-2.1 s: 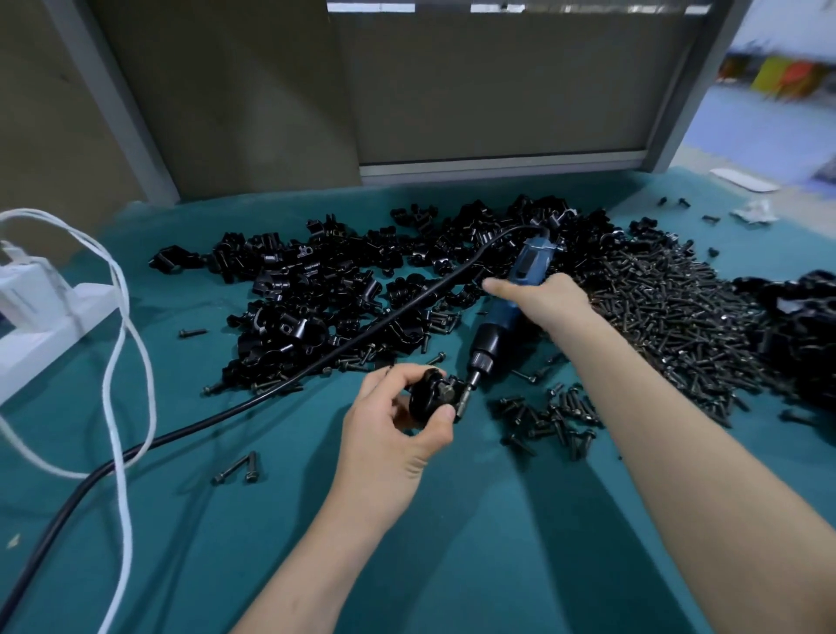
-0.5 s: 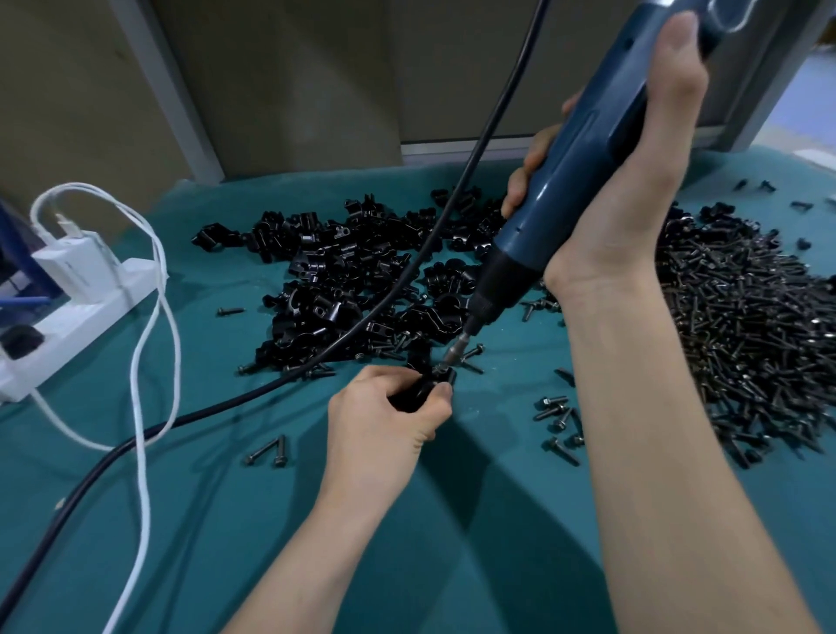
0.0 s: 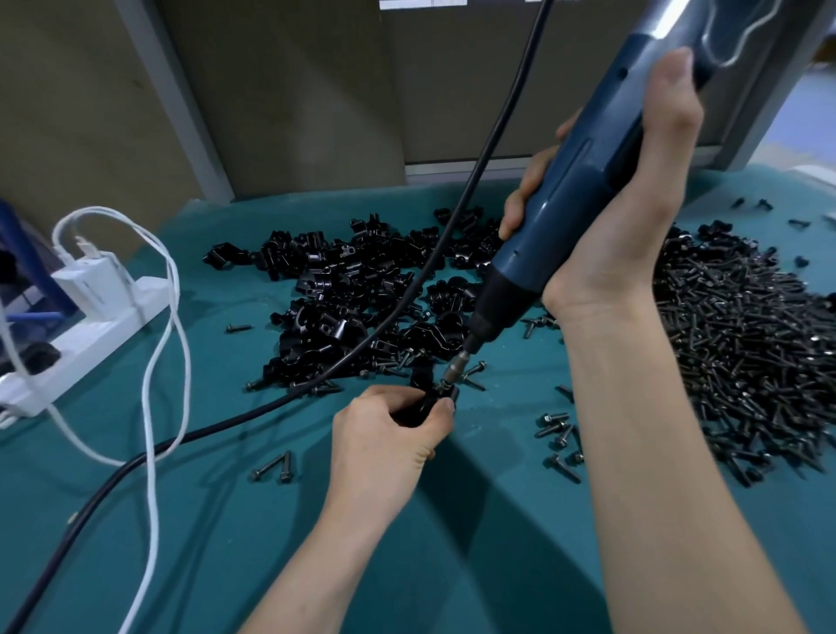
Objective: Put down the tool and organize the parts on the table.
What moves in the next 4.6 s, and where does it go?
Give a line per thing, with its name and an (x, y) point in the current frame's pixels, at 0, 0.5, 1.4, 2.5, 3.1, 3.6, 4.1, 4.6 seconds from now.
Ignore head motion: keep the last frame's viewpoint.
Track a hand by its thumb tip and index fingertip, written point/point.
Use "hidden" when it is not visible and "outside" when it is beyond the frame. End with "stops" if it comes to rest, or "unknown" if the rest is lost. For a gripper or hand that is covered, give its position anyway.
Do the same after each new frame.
blue electric screwdriver: hidden (573, 146) (539, 125) (495, 269) (423, 319) (416, 317) (453, 297) (444, 268)
black metal clamp assembly: (418, 409) (414, 408) (446, 441) (383, 374) (375, 383) (376, 379) (402, 351) (409, 352)
dark hex-head screw: (444, 388) (383, 522) stops
left hand: (448, 392)/(442, 401) (436, 385)/(436, 398) (440, 404)/(449, 440) (408, 359)/(410, 341) (360, 336)/(391, 347) (364, 339)/(377, 345) (426, 366)/(400, 320) (424, 374)/(405, 332)

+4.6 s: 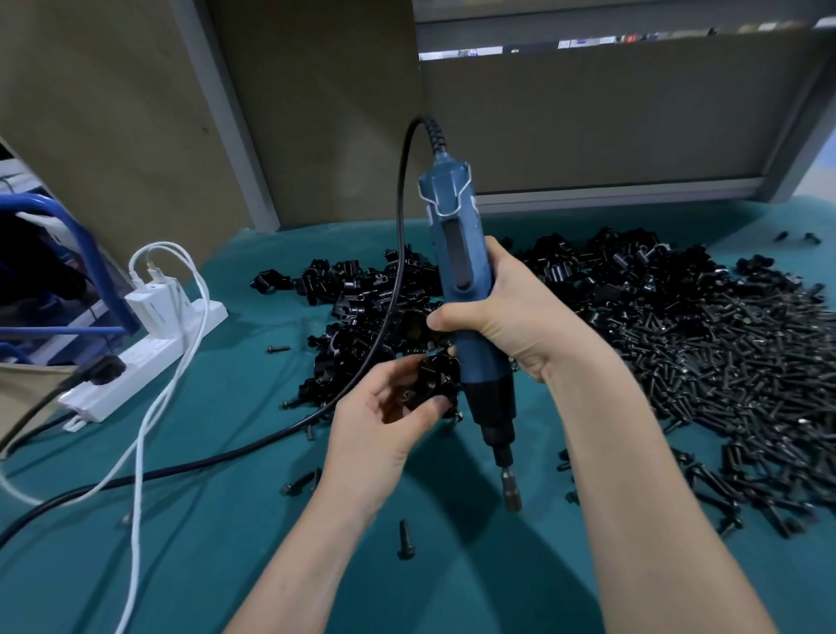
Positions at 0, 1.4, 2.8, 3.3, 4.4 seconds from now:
blue electric screwdriver: (470, 301) (440, 288) (446, 313) (457, 321) (595, 251)
black metal clamp assembly: (435, 379) (418, 374) (408, 373) (411, 371) (454, 415)
left hand: (448, 401)/(432, 360) (426, 380)/(425, 353) (437, 388)/(417, 343) (438, 386)/(406, 338) (460, 413)/(475, 390)
right hand: (425, 323)/(443, 270) (422, 333)/(423, 268) (421, 351)/(416, 286) (426, 367)/(415, 293) (543, 234)/(550, 216)

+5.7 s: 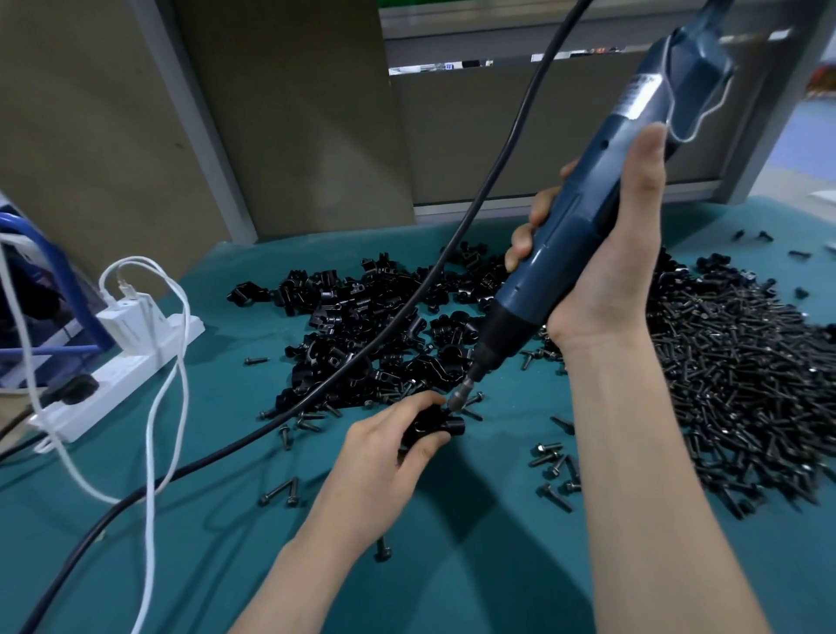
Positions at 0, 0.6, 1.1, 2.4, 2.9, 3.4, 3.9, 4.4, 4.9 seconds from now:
blue electric screwdriver: (584, 216) (575, 212) (570, 215) (567, 213) (626, 217) (526, 368) (536, 387) stops
black metal clamp assembly: (431, 426) (435, 429) (436, 430) (437, 431) (403, 426) (388, 438) (376, 448) (372, 434) (432, 430)
left hand: (440, 435)/(446, 403) (451, 438)/(454, 401) (445, 436)/(450, 401) (447, 437)/(451, 405) (411, 408)/(421, 408) (391, 378)/(406, 411) (394, 395)/(406, 416) (381, 381)/(399, 404) (434, 446)/(436, 396)
right hand: (628, 125)/(555, 181) (635, 141)/(542, 183) (631, 144)/(538, 184) (626, 150)/(536, 188) (690, 112)/(591, 177) (493, 312)/(524, 328) (403, 398)/(393, 399) (412, 386)/(409, 368) (445, 434)/(456, 426)

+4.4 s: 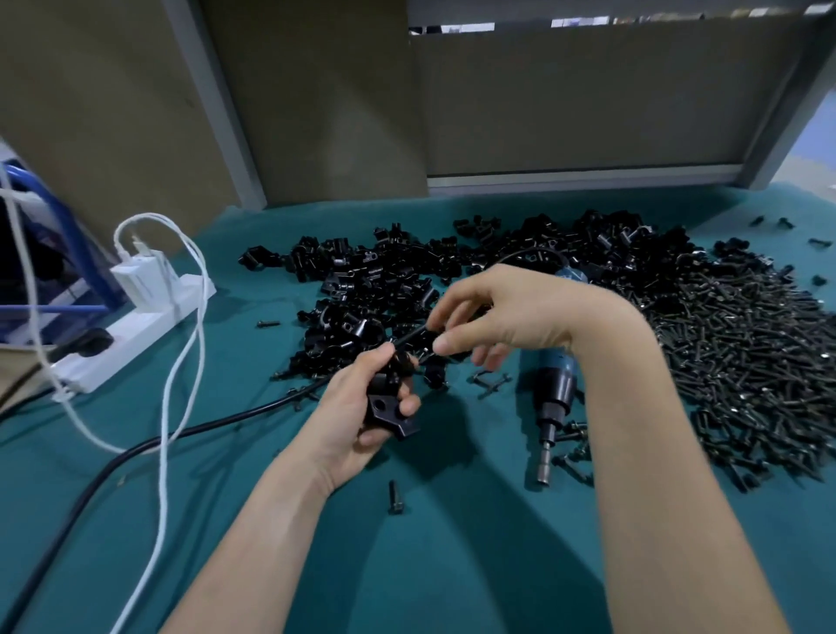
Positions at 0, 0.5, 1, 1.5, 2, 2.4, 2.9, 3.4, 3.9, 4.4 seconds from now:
black metal clamp assembly: (388, 396) (447, 394) (468, 394) (451, 409) (443, 412) (436, 420) (436, 427) (430, 420) (441, 428) (437, 428)
left hand: (398, 344)/(414, 368) (449, 409)/(452, 362) (482, 418)/(488, 338) (485, 444)/(466, 402) (471, 424)/(470, 383) (470, 423)/(471, 398) (461, 426)/(468, 410) (455, 413)/(461, 403) (472, 431)/(477, 412) (477, 427)/(476, 413)
right hand: (430, 350)/(426, 333) (460, 399)/(472, 391) (482, 414)/(504, 403) (474, 423)/(466, 389) (467, 431)/(464, 402) (455, 456)/(457, 420) (527, 297)/(505, 299) (508, 299)/(499, 300) (469, 406)/(459, 406) (462, 409)/(456, 407)

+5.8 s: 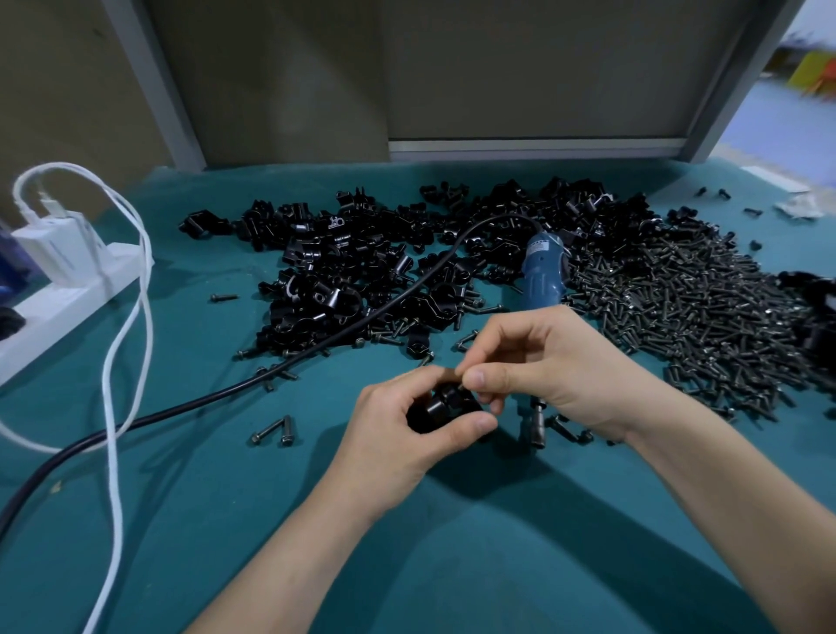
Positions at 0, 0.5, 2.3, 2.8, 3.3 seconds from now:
blue electric screwdriver: (541, 311) (541, 311) hidden hidden (541, 205)
black metal clamp assembly: (443, 408) (441, 411) (401, 377) (395, 377) (404, 387)
dark hex-head screw: (458, 384) hidden (415, 351) (409, 350) (418, 365)
left hand: (496, 418)/(484, 400) (489, 425)/(470, 412) (449, 376)/(431, 379) (436, 374)/(422, 377) (443, 388)/(428, 396)
right hand: (468, 386)/(465, 381) (449, 403)/(449, 393) unknown

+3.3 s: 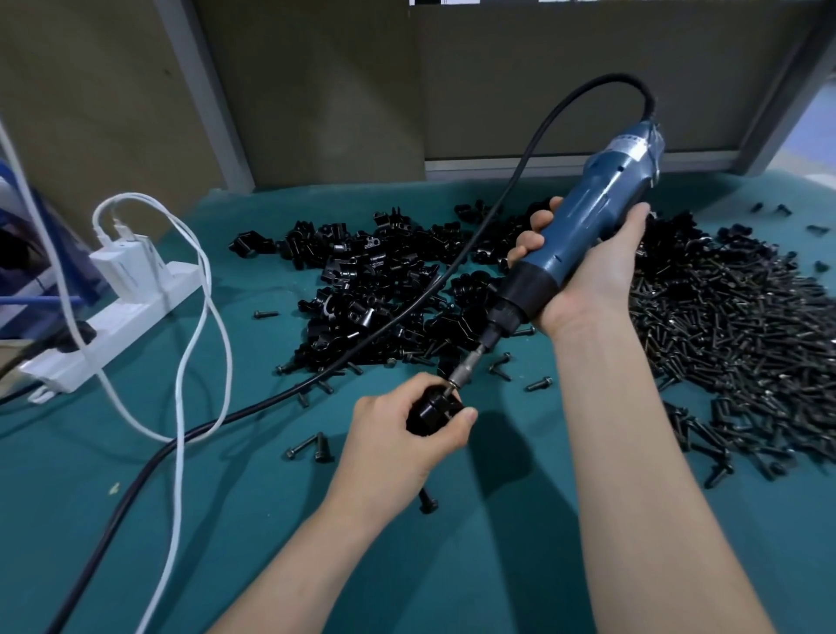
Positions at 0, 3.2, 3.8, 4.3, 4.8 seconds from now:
blue electric screwdriver: (577, 229) hidden hidden (542, 284) (487, 306)
black metal clamp assembly: (434, 410) (436, 407) (440, 413) (424, 397) (399, 375)
left hand: (472, 413)/(458, 420) (474, 390)/(464, 408) (462, 392)/(471, 414) (417, 350)/(453, 379) (433, 373)/(433, 362)

